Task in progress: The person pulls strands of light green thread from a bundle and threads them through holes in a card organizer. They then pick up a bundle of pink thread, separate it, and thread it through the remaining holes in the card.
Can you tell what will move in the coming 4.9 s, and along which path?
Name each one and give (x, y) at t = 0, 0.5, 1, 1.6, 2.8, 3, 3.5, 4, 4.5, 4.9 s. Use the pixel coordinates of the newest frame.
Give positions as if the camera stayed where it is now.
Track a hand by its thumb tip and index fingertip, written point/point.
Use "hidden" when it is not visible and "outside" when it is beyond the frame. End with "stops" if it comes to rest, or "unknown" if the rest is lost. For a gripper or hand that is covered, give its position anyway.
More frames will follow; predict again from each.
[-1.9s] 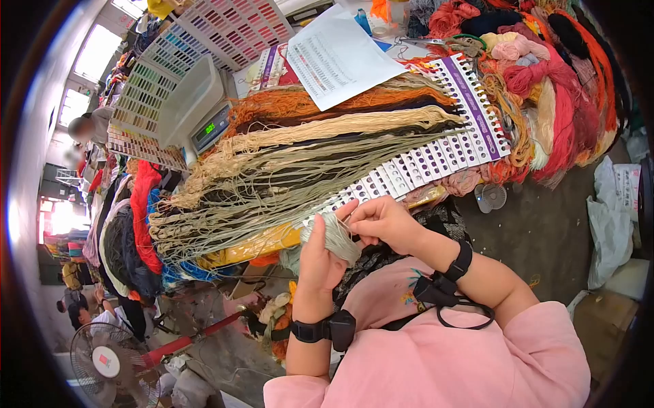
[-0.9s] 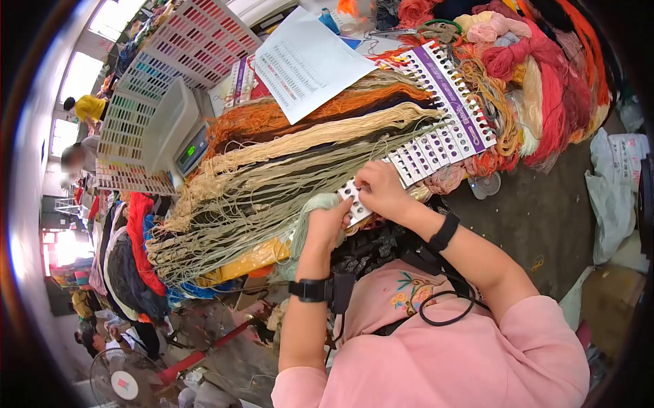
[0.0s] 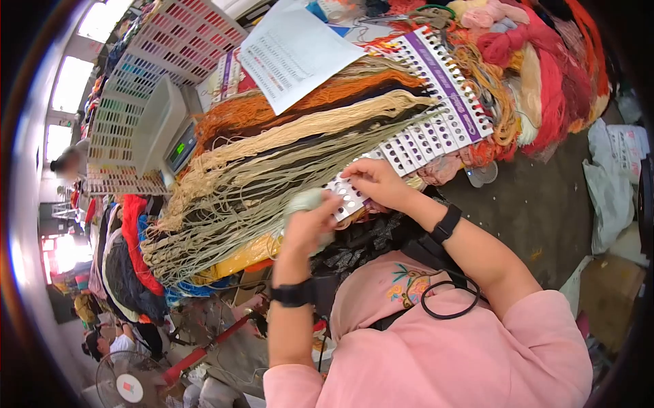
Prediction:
light green thread bundle: (305, 204) (268, 272) (314, 253) (288, 230) (318, 195) (239, 251) (317, 242) (307, 255) (303, 204) (314, 192)
white punched organizer card: (345, 196) (314, 217) hidden hidden hidden hidden hidden hidden hidden hidden
white punched organizer card: (334, 200) (334, 200) (334, 200) (334, 200) (361, 188) (351, 191) hidden hidden hidden hidden
light green thread strand: hidden hidden (315, 229) (393, 107) (350, 175) hidden hidden hidden hidden hidden
light green thread strand: hidden hidden hidden hidden hidden hidden (327, 222) (328, 210) (374, 137) (381, 127)
left hand: (336, 200)/(333, 193) (254, 248)/(270, 238) (293, 229)/(322, 216) (293, 204)/(298, 202) (354, 188)/(352, 185) (193, 232)/(196, 228) (286, 219)/(326, 203) (286, 230)/(298, 223) (325, 187)/(331, 187) (348, 178)/(353, 179)
right hand: (354, 182)/(347, 178) (342, 188)/(340, 181) (328, 229)/(324, 234) (397, 100)/(393, 98) (367, 174)/(359, 166) (363, 180)/(357, 166) (335, 223)/(336, 224) (360, 196)/(353, 198) (373, 134)/(374, 132) (362, 180)/(361, 168)

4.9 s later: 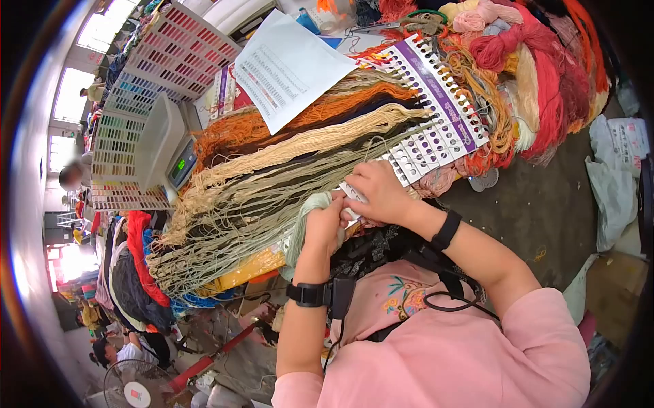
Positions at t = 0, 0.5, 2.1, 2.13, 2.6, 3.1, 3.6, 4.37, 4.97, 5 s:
light green thread bundle: (310, 209) (299, 213) (327, 264) (328, 264) (319, 269) (294, 239) (315, 196) (270, 221) (307, 252) (314, 252)
light green thread strand: (373, 143) (340, 186) hidden hidden hidden hidden hidden hidden hidden hidden
light green thread strand: hidden hidden (336, 253) (336, 253) (331, 245) (417, 219) (352, 178) hidden hidden hidden
left hand: (342, 195)/(347, 195) (316, 195)/(322, 188) (298, 241)/(343, 225) (298, 241)/(342, 225) (309, 245)/(329, 234) (294, 215)/(299, 207) (348, 182)/(352, 179) (283, 207)/(291, 211) (295, 227)/(322, 214) (302, 223)/(331, 209)
right hand: (355, 197)/(354, 185) (357, 194)/(357, 186) (341, 254)/(339, 256) (343, 252)/(340, 254) (347, 240)/(343, 243) (444, 95)/(437, 96) (365, 197)/(361, 179) (361, 197)/(356, 173) (341, 225)/(340, 219) (337, 234)/(337, 230)

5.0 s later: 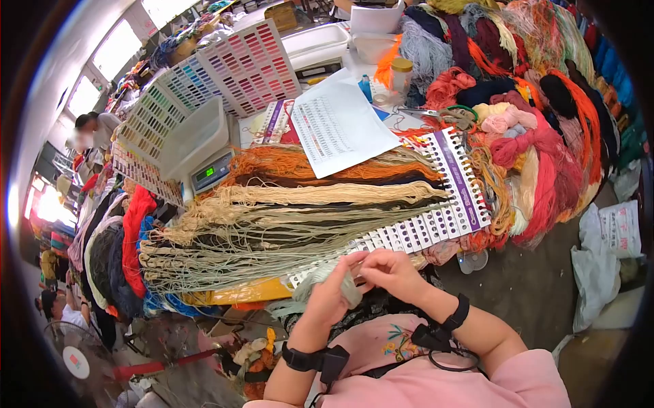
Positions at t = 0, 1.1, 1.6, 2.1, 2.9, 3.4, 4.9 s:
light green thread bundle: (342, 284) (343, 259) (348, 244) (351, 248) (366, 282) (363, 285) (363, 238)
light green thread strand: (359, 271) (430, 205) (386, 235) (389, 234) hidden hidden hidden
light green thread strand: hidden hidden hidden hidden (370, 271) (381, 272) (426, 210)
left hand: (342, 256)/(364, 252) (358, 241)/(363, 242) (381, 236)/(383, 239) (386, 243)/(389, 240) (358, 256)/(385, 255) (358, 262)/(374, 261) (390, 231)/(392, 230)
right hand: (365, 273)/(365, 270) (431, 204)/(432, 203) (394, 248)/(394, 233) (398, 238)/(395, 236) (378, 273)/(376, 278) (403, 265)/(400, 268) (408, 242)/(406, 231)

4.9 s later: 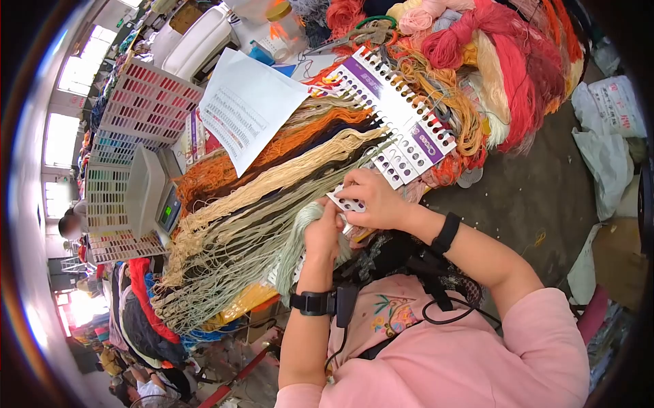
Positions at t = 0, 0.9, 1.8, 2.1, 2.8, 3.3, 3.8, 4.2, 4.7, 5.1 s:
light green thread bundle: (302, 222) (253, 306) (285, 296) (274, 281) (327, 240) (232, 294) (307, 272) (312, 278) (308, 248) (321, 202)
white punched organizer card: (347, 201) (340, 214) (343, 207) (343, 207) hidden hidden hidden hidden hidden hidden
white punched organizer card: (351, 200) (351, 200) (351, 200) (351, 200) (348, 208) (352, 204) (338, 212) hidden hidden hidden
white punched organizer card: hidden hidden (347, 211) (347, 211) (347, 211) (347, 211) (347, 211) (347, 211) (347, 211) (381, 188)
light green thread strand: hidden hidden hidden hidden hidden hidden (310, 263) (311, 251) (406, 237) (363, 171)
left hand: (330, 202)/(332, 199) (223, 287)/(236, 273) (233, 281)/(236, 285) (260, 255)/(266, 241) (313, 196)/(316, 192) (180, 281)/(183, 275) (269, 250)/(318, 234) (287, 254)/(310, 248) (308, 218)/(317, 207) (356, 185)/(358, 185)
right hand: (350, 210)/(343, 197) (344, 213)/(336, 196) (447, 137)/(443, 137) (461, 71)/(454, 69) (359, 194)/(354, 188) (356, 208)/(347, 181) (318, 262)/(321, 266) (328, 250)/(325, 250) (382, 130)/(384, 130) (370, 193)/(369, 178)

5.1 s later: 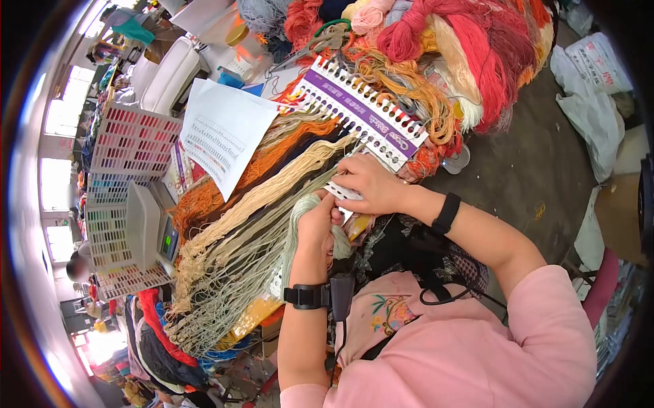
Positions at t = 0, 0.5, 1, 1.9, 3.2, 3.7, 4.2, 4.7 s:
light green thread bundle: (300, 214) (302, 219) (323, 237) (284, 302) (298, 298) (270, 307) (283, 231) (301, 217)
white punched organizer card: (343, 196) (345, 196) (342, 207) (319, 224) (332, 205) (332, 205) hidden hidden
light green thread strand: (335, 178) (337, 176) (322, 193) hidden hidden hidden hidden hidden
light green thread strand: hidden hidden hidden hidden (315, 275) (393, 135) (342, 163) (342, 168)
left hand: (332, 193)/(334, 192) (332, 192)/(332, 191) (299, 202)/(302, 195) (253, 283)/(279, 265) (310, 280)/(324, 276) (236, 309)/(237, 311) (318, 205)/(324, 205) (335, 194)/(340, 198)
right hand: (345, 198)/(342, 185) (346, 200)/(346, 193) (347, 190)/(342, 187) (332, 220)/(327, 207) (328, 275)/(326, 275) (433, 92)/(423, 102) (345, 174)/(346, 171) (356, 182)/(352, 179)

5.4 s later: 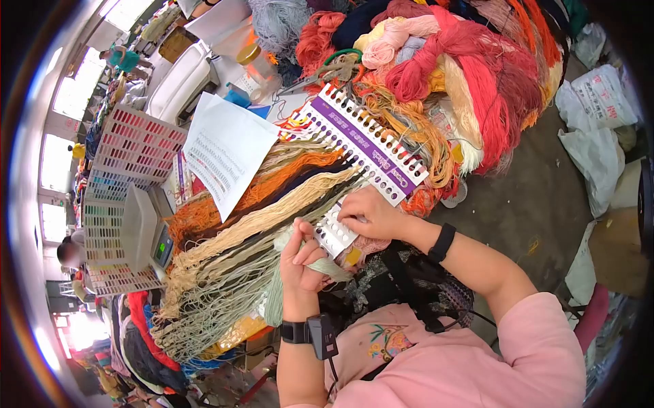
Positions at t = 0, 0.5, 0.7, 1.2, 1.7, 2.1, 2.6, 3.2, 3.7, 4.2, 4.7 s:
light green thread bundle: (317, 264) (231, 320) (252, 341) (299, 340) (309, 324) (314, 310) (250, 324) (312, 230) (313, 222) (318, 223) (256, 316)
white punched organizer card: (335, 231) (340, 226) (335, 230) (355, 211) (355, 211) (355, 211) (355, 211) hidden hidden hidden hidden
white punched organizer card: hidden hidden hidden (369, 200) (369, 200) (369, 200) (369, 200) (354, 210) (351, 213) (358, 210) (344, 217)
light green thread strand: hidden hidden hidden hidden (298, 301) (306, 291) (481, 59) (356, 167) (354, 172) (387, 152) hidden
left hand: (297, 227)/(302, 220) (178, 315)/(176, 308) (229, 323)/(235, 309) (269, 315)/(294, 299) (277, 297)/(300, 281) (284, 280)/(309, 263) (196, 303)/(198, 292) (347, 210)/(349, 215) (341, 208)/(342, 207) (347, 214)/(350, 208) (235, 297)/(243, 286)
right hand: (348, 223)/(347, 218) (348, 225)/(340, 211) (340, 227)/(331, 215) (304, 310)/(292, 306) (313, 296)/(308, 295) (315, 283)/(306, 281) (525, 1)/outside (359, 194)/(358, 190) (355, 218)/(349, 203) (355, 204)/(347, 195) (348, 220)/(335, 199)

